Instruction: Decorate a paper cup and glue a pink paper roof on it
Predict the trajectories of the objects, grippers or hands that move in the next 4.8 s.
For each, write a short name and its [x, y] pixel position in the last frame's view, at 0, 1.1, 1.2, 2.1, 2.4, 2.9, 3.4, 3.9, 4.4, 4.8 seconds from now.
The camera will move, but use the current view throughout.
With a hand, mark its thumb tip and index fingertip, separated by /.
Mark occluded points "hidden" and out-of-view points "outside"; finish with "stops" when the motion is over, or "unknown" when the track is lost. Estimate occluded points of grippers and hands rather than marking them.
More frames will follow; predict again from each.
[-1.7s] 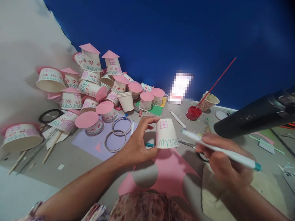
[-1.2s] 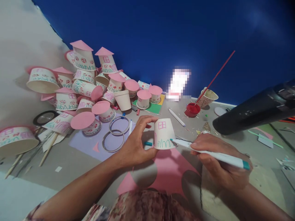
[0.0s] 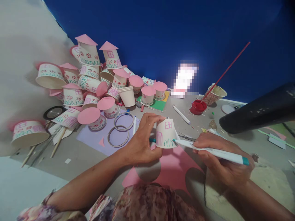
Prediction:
white paper cup with drawn windows and grass: [166, 133] [165, 129] [163, 124] [154, 119] [154, 119] [154, 119] [154, 119] [154, 119] [154, 119] [153, 113]
white marker with teal end: [212, 152] [214, 148] [208, 138] [193, 134] [183, 142] [187, 140] [182, 146] [175, 147] [189, 121] [180, 121]
teal marker cap: [153, 141] [153, 141] [153, 140] [155, 140] [152, 138] [154, 135] [152, 140] [155, 143] [175, 111] [172, 114]
left hand: [160, 144]/[168, 122] [159, 139]/[166, 119] [156, 133]/[163, 116] [149, 141]/[153, 141] [151, 140]/[152, 141] [155, 138]/[156, 132] [153, 134]/[151, 136] [159, 143]/[153, 143] [148, 130]/[148, 116] [148, 122]/[152, 105]
right hand: [199, 150]/[195, 146] [200, 148]/[198, 140] [197, 139]/[195, 130] [187, 134]/[185, 133] [180, 144]/[176, 142] [185, 140]/[181, 138] [182, 147]/[177, 146] [174, 151]/[165, 149] [190, 125]/[183, 124] [183, 125]/[182, 122]

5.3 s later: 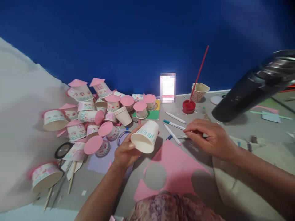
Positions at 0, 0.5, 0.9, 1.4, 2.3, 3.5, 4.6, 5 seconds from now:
white paper cup with drawn windows and grass: [146, 136] [162, 165] [171, 175] [171, 165] [159, 130] [145, 124] [145, 130] [146, 132]
white marker with pink end: [173, 135] [173, 135] [173, 135] [173, 135] [173, 135] [173, 135] [185, 123] [178, 134]
left hand: [137, 145]/[147, 125] [155, 172]/[162, 153] [164, 184]/[170, 156] [162, 174]/[167, 148] [156, 149]/[152, 120] [147, 133]/[136, 120] [146, 140]/[139, 122] [149, 141]/[142, 123]
right hand: [189, 133]/[187, 136] [196, 143]/[192, 152] [185, 145]/[183, 149] [165, 126]/[163, 123] [164, 146]/[162, 116] [176, 127]/[182, 130] [181, 125]/[178, 123] [172, 136]/[172, 136]

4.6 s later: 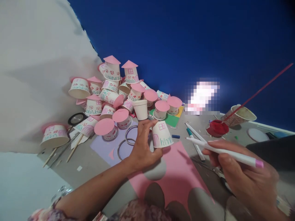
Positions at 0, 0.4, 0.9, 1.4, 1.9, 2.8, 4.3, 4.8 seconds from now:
white paper cup with drawn windows and grass: [162, 134] [162, 137] [162, 136] [162, 137] [165, 141] [165, 142] [168, 141] [170, 141]
white marker with pink end: [226, 153] [207, 161] [203, 166] [199, 172] [194, 178] [195, 176] [211, 175] [214, 175]
left hand: [158, 145]/[160, 123] [160, 148]/[163, 126] [163, 144]/[162, 124] [163, 147]/[163, 125] [164, 152]/[167, 129] [165, 153]/[168, 130] [161, 152]/[169, 131] [162, 150]/[168, 131]
right hand: [216, 152]/[210, 146] [195, 158]/[194, 157] unknown

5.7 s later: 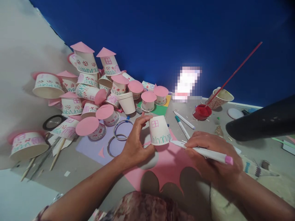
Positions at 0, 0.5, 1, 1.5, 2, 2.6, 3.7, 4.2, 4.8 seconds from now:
white paper cup with drawn windows and grass: [159, 130] [160, 129] [158, 127] [160, 127] [159, 128] [165, 142] [159, 136] stops
white marker with pink end: [203, 152] [211, 146] [215, 143] [214, 144] [204, 133] [179, 132] [202, 157] [206, 153] [201, 154]
left hand: [153, 142]/[153, 118] [158, 142]/[152, 118] [158, 139]/[150, 115] [159, 140]/[151, 114] [159, 146]/[153, 116] [158, 158]/[164, 124] [156, 149]/[157, 124] [154, 148]/[157, 123] [153, 149]/[158, 124]
right hand: [188, 147]/[187, 152] [195, 142]/[194, 144] [201, 138]/[199, 143] [199, 139]/[197, 143] [188, 139]/[188, 125] [170, 160]/[170, 125] [183, 154]/[181, 158] [188, 149]/[185, 153] [188, 153]/[182, 157]

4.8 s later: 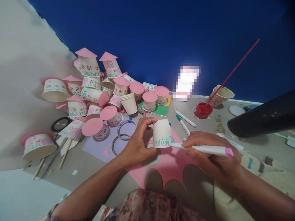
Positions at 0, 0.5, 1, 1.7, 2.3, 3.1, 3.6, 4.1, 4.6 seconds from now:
white paper cup with drawn windows and grass: [163, 134] [164, 134] [164, 131] [164, 131] [165, 131] [165, 131] [162, 129] [170, 137] [161, 132]
white marker with pink end: [202, 149] [205, 145] [213, 141] [218, 141] [221, 141] [222, 142] [223, 133] [188, 131] [214, 151]
left hand: [156, 147]/[159, 122] [157, 147]/[159, 122] [161, 145]/[157, 120] [162, 145]/[156, 121] [164, 146]/[156, 121] [165, 146]/[155, 120] [164, 151]/[154, 117] [166, 162]/[162, 118] [157, 146]/[159, 121]
right hand: [189, 148]/[184, 152] [191, 144]/[187, 149] [198, 139]/[194, 143] [201, 139]/[196, 144] [205, 139]/[201, 145] [206, 139]/[202, 146] [199, 135]/[196, 122] [174, 154]/[174, 122] [193, 152]/[186, 149]

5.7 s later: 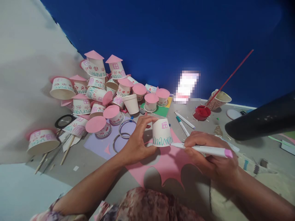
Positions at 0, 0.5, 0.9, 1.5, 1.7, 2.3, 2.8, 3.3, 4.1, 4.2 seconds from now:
white paper cup with drawn windows and grass: [162, 133] [163, 133] [163, 132] [164, 133] [165, 132] [164, 134] [164, 134] [164, 133] [169, 138] [170, 136]
white marker with pink end: [203, 149] [203, 147] [208, 145] [208, 143] [226, 136] [214, 125] [186, 113] [182, 117] hidden hidden
left hand: [158, 145]/[160, 121] [157, 145]/[159, 121] [159, 145]/[159, 120] [160, 147]/[158, 120] [162, 147]/[158, 119] [160, 144]/[161, 122] [162, 142]/[169, 133] [158, 141]/[167, 128] [170, 155]/[162, 120] [171, 157]/[162, 120]
right hand: [187, 146]/[186, 152] [188, 143]/[188, 150] [192, 143]/[191, 147] [193, 141]/[192, 147] [205, 134]/[203, 135] [201, 122]/[196, 122] [196, 126]/[183, 116] [194, 129]/[182, 122] [178, 154]/[171, 123] [177, 152]/[171, 124]

